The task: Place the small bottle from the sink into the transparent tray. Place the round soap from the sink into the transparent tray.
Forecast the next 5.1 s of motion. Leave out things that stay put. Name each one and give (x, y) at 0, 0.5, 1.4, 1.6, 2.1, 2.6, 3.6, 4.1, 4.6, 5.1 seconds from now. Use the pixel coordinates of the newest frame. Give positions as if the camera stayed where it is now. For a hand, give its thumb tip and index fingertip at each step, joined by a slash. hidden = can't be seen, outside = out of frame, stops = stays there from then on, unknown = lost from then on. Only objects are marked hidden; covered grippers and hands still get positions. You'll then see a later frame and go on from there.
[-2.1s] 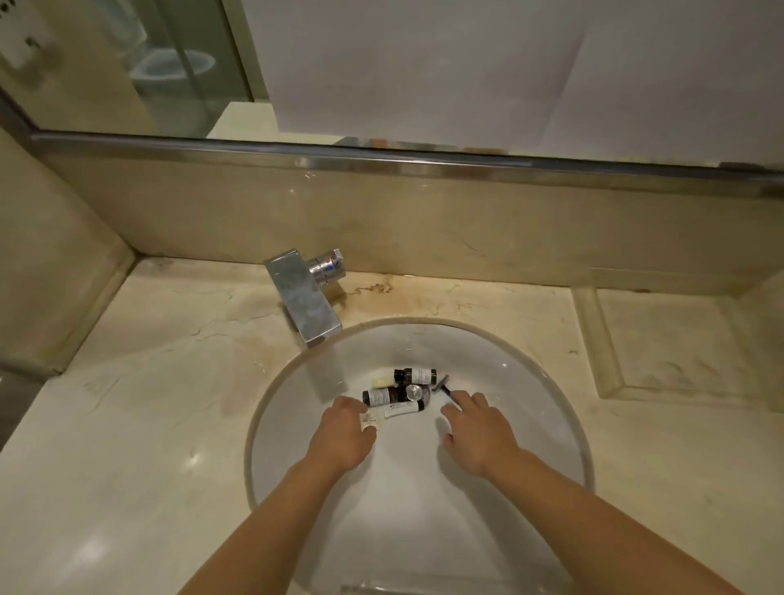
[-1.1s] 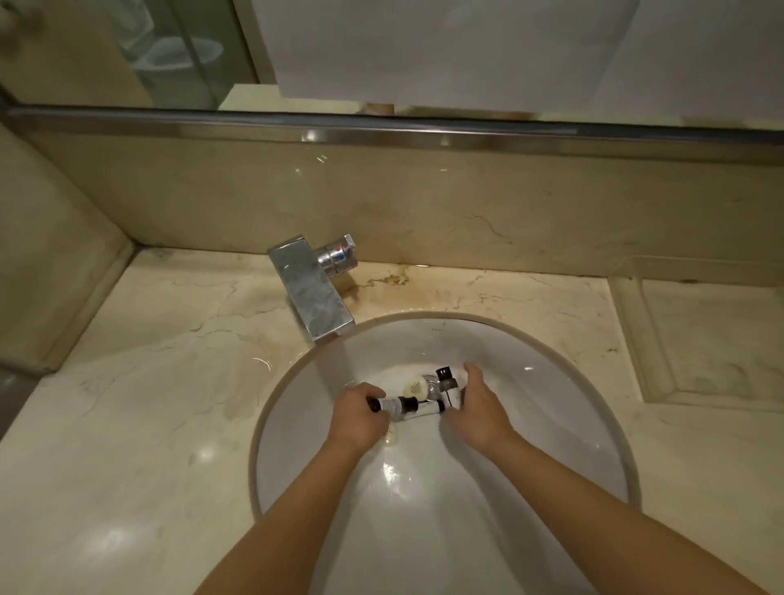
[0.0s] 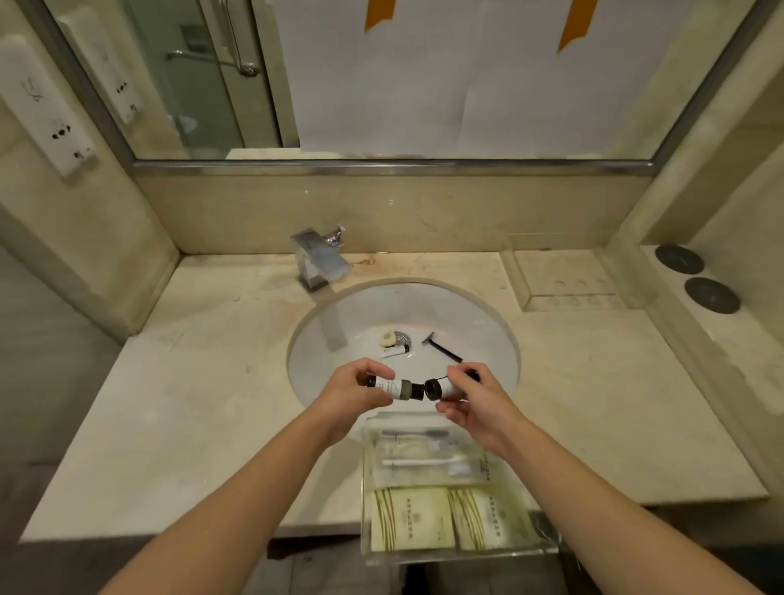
small dark bottle with white label: (396, 388) (392, 448) (404, 492) stops
small dark bottle with white label: (447, 386) (462, 439) (455, 494) (455, 494) (448, 491) (436, 495) stops
round white soap: (369, 364) (369, 364) (369, 364) (369, 364) (369, 364) (369, 364) (370, 365) (370, 366) (371, 345) (388, 345)
round white soap: (387, 340) (387, 340) (387, 340) (387, 340) (387, 340) (387, 340) (387, 340) (396, 335) (405, 331) (411, 345)
left hand: (387, 404)/(394, 383) (391, 464)/(397, 436) (395, 492)/(401, 469) (397, 490)/(401, 467) (398, 491)/(402, 468) (389, 407)/(381, 398) (377, 355)/(374, 357) (369, 371)/(364, 358) (375, 350)/(372, 337) (392, 352)/(394, 335)
right hand: (445, 371)/(450, 373) (474, 419)/(462, 430) (453, 496)/(457, 472) (454, 493)/(457, 468) (450, 491)/(458, 472) (442, 414)/(444, 410) (406, 343)/(399, 336) (389, 350)/(381, 344) (404, 330)/(400, 324) (411, 344)/(407, 336)

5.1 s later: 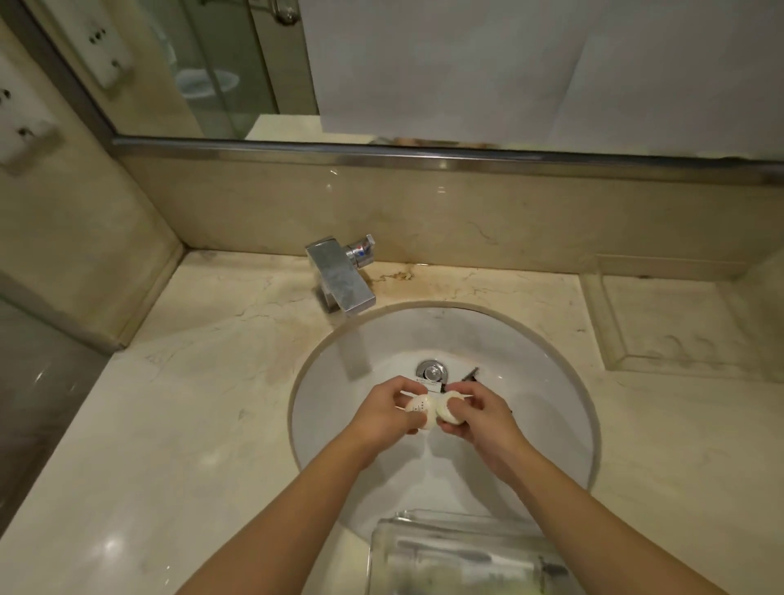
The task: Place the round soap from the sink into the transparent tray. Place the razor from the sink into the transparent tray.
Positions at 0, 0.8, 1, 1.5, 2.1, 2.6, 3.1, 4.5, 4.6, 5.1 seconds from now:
round white soap: (419, 409) outside outside outside outside stops
round white soap: (450, 407) (465, 593) outside outside outside outside outside stops
left hand: (423, 420)/(428, 397) outside/(431, 576) outside outside outside outside outside (417, 398)/(412, 386) (418, 399)/(413, 387) (423, 405)/(427, 396)
right hand: (449, 407)/(445, 393) (459, 594)/(449, 558) outside outside outside outside outside (497, 413)/(495, 400) (493, 415)/(493, 400) (500, 411)/(491, 408)

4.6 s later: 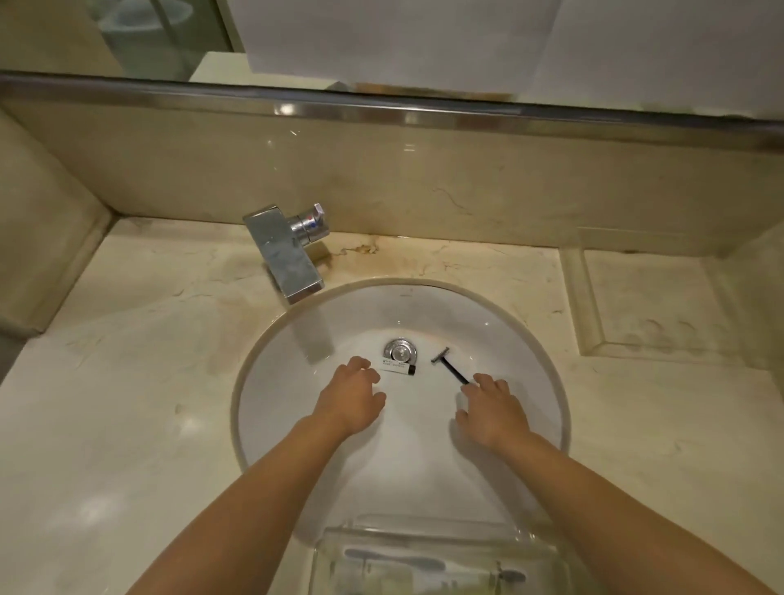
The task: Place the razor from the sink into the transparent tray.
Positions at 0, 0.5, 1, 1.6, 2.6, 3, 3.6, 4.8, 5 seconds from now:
dark disposable razor: (452, 369) (453, 371) (453, 373) (473, 431) outside outside outside outside outside
small white tube with black cap: (398, 367) (404, 368) (397, 393) (419, 472) outside outside outside outside outside
left hand: (380, 390)/(377, 374) (389, 392)/(394, 381) (377, 399)/(387, 386) (409, 491)/(418, 466) outside outside outside outside/(389, 575) (311, 573)/(305, 534)
right hand: (463, 406)/(464, 388) (471, 400)/(462, 394) (465, 388)/(461, 377) (497, 454)/(480, 446) outside outside outside outside outside

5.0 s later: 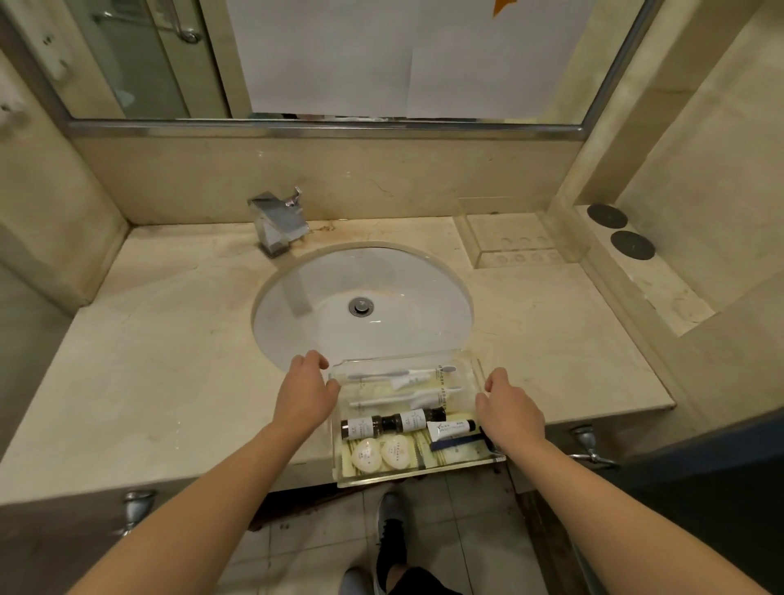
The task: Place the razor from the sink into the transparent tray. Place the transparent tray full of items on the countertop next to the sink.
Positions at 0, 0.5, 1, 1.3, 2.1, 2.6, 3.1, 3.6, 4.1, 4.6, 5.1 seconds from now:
transparent toiletry tray: (413, 417) (417, 416) (446, 371) (480, 335) (533, 314) (501, 297) (497, 292) (496, 276) (501, 256) (519, 245) (527, 236)
left hand: (331, 377)/(323, 363) (333, 413)/(331, 415) (374, 355)/(377, 357) (422, 312)/(427, 313) (486, 277)/(492, 281) (459, 265)/(460, 271) (469, 282)/(458, 289) (470, 272)/(442, 267) (477, 258)/(447, 246) (487, 258)/(470, 257) (499, 246)/(489, 247)
right hand: (484, 389)/(490, 389) (499, 398)/(496, 403) (539, 359)/(531, 360) (574, 321)/(564, 320) (617, 308)/(608, 316) (576, 288)/(573, 297) (569, 283)/(561, 301) (566, 284)/(555, 307) (557, 268)/(549, 283) (565, 252)/(574, 262) (560, 245)/(562, 245)

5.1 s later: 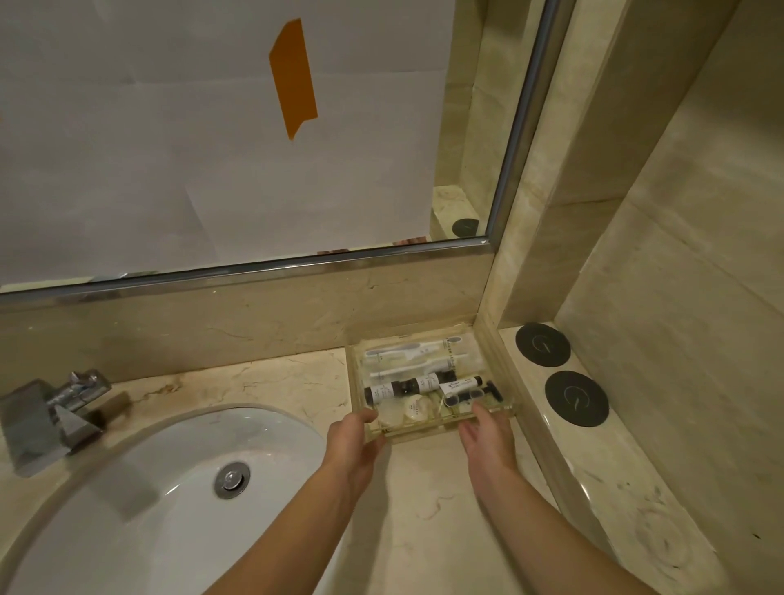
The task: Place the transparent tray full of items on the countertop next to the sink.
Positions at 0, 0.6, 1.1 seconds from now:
left hand: (377, 419)/(371, 413) (372, 402)/(367, 411) (361, 423)/(355, 424)
right hand: (470, 405)/(477, 396) (451, 397)/(467, 394) (457, 428)/(476, 413)

